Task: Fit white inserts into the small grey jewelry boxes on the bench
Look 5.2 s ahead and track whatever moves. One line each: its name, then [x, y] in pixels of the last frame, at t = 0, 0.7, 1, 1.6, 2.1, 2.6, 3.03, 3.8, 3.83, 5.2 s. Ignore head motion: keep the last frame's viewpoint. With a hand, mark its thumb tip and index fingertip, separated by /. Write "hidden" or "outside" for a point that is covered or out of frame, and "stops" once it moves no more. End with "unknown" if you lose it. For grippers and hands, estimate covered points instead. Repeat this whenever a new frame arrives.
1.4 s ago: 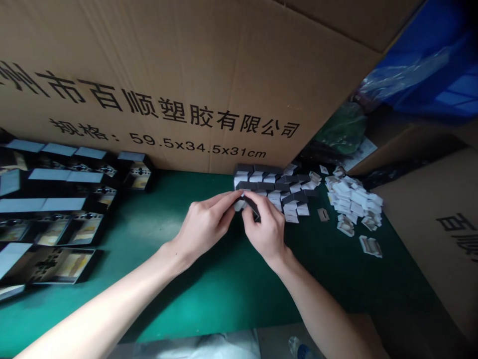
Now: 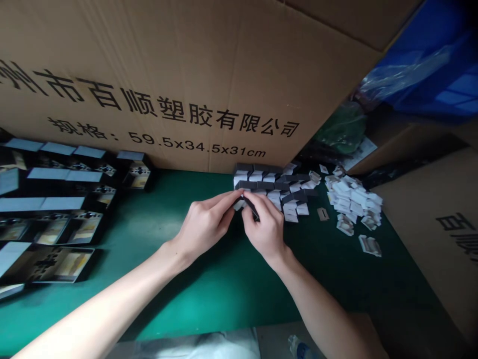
small grey hinged jewelry box: [242, 205] [242, 205] [241, 205] [241, 203] [242, 204] [242, 204] [242, 203] [242, 202] [241, 202] [229, 193]
left hand: [231, 206]/[245, 191] [232, 205]/[245, 192] [231, 208]/[246, 190] [230, 205]/[244, 187] [229, 206]/[244, 188] [230, 207]/[245, 188] [229, 207]/[245, 189] [228, 205]/[243, 189] [228, 205]/[243, 189] [234, 186]/[233, 181]
right hand: [251, 205]/[240, 194] [250, 205]/[239, 193] [251, 206]/[240, 187] [249, 205]/[240, 184] [251, 206]/[242, 185] [251, 206]/[241, 187] [251, 206]/[240, 187] [251, 204]/[245, 184] [251, 204]/[246, 183] [241, 218]/[252, 193]

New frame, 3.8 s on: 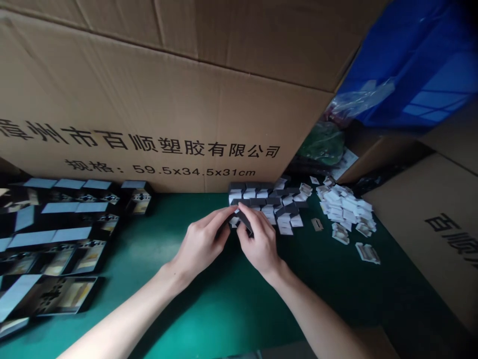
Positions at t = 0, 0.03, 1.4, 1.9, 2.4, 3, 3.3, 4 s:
small grey hinged jewelry box: [237, 220] [237, 220] [224, 213] [230, 209] [220, 200] [213, 198] stops
left hand: [225, 224]/[237, 207] [225, 224]/[237, 208] [228, 206]/[228, 200] [222, 203]/[231, 201] [213, 197]/[221, 195] [207, 197]/[216, 193] [208, 198]/[216, 196] [209, 196]/[217, 191]
right hand: [246, 222]/[238, 203] [246, 222]/[239, 203] [236, 235]/[242, 213] [237, 231]/[247, 205] [245, 226]/[243, 209] [335, 209]/[335, 201] [330, 214]/[336, 208] [313, 203]/[324, 186]

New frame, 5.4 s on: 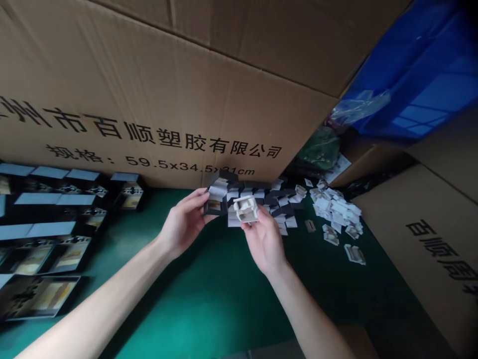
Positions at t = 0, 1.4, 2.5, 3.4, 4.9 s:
small grey hinged jewelry box: [217, 198] [229, 205] [226, 198] [230, 204] [231, 206]
white molded base insert: [246, 209] [233, 216] [235, 208] [229, 214] [232, 212]
left hand: [211, 195]/[216, 191] [226, 211]/[225, 196] [221, 200]/[223, 193] [224, 203]/[228, 195] [225, 215]/[230, 191]
right hand: [256, 211]/[242, 206] [231, 226]/[237, 209] [242, 221]/[239, 207] [239, 225]/[233, 212] [238, 224]/[237, 211]

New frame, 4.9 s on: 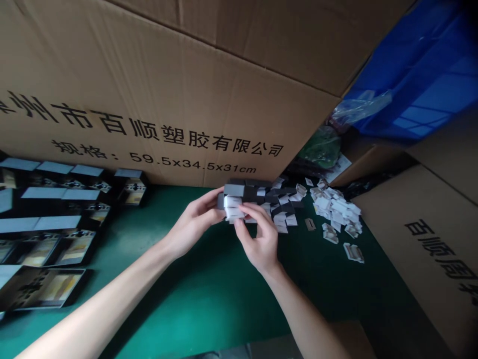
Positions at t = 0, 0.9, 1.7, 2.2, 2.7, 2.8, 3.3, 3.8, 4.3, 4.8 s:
small grey hinged jewelry box: [232, 202] [233, 202] [231, 202] [232, 204] [231, 204] [231, 204] [232, 205] [231, 205] [233, 206] [214, 201]
white molded base insert: [233, 208] [233, 208] [229, 208] [231, 210] [230, 210] [230, 210] [231, 212] [230, 211] [229, 211] [216, 208]
left hand: [227, 212]/[231, 188] [230, 219]/[231, 185] [229, 218]/[230, 183] [232, 221]/[229, 183] [223, 218]/[228, 181] [221, 215]/[228, 182] [228, 223]/[232, 183] [231, 220]/[232, 182] [232, 212]/[233, 183] [227, 198]/[226, 196]

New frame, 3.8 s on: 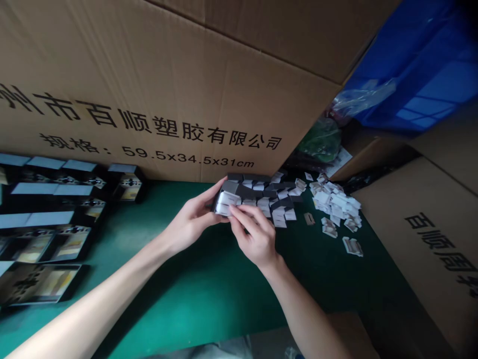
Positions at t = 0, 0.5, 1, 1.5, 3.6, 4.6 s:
small grey hinged jewelry box: [228, 199] [230, 201] [210, 195] [210, 193] [199, 188] [202, 189]
white molded base insert: [226, 205] [225, 206] [212, 202] [211, 200] [200, 194] [203, 196]
left hand: [227, 214]/[229, 176] [227, 206]/[229, 178] [223, 193]/[222, 190] [229, 202]/[221, 190] [214, 186]/[209, 184] [213, 187]/[212, 183]

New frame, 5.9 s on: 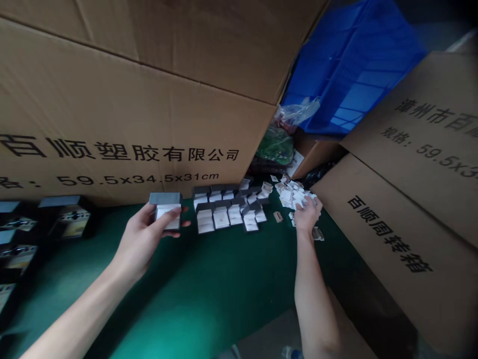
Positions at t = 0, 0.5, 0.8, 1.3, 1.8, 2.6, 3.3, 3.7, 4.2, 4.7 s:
small grey hinged jewelry box: [167, 212] [173, 214] [174, 211] [177, 212] [178, 213] [194, 218] [198, 222] [199, 225] [205, 228] [204, 227]
white molded base insert: [168, 218] [174, 220] [173, 218] [175, 219] [175, 220] [193, 224] [197, 231] [199, 234] [203, 236] [204, 235]
white flat lid insert: hidden [286, 189] [210, 201] [211, 213] [215, 215] [202, 216] [201, 221] [204, 220] [209, 222] [208, 220]
left hand: [178, 208]/[178, 203] [186, 210]/[184, 205] [186, 210]/[185, 206] [186, 212]/[187, 205] [186, 212]/[187, 206] [200, 227]/[191, 197] [204, 237]/[196, 199] [206, 240]/[201, 202] [210, 243]/[206, 209] [210, 243]/[205, 210]
right hand: [299, 204]/[301, 198] [285, 188]/[286, 186] [217, 220]/[209, 208] [216, 225]/[207, 221] [214, 226]/[221, 212] [217, 227]/[210, 223] [213, 231]/[207, 230] [215, 228]/[207, 225] [222, 226]/[215, 220] [223, 226]/[214, 218]

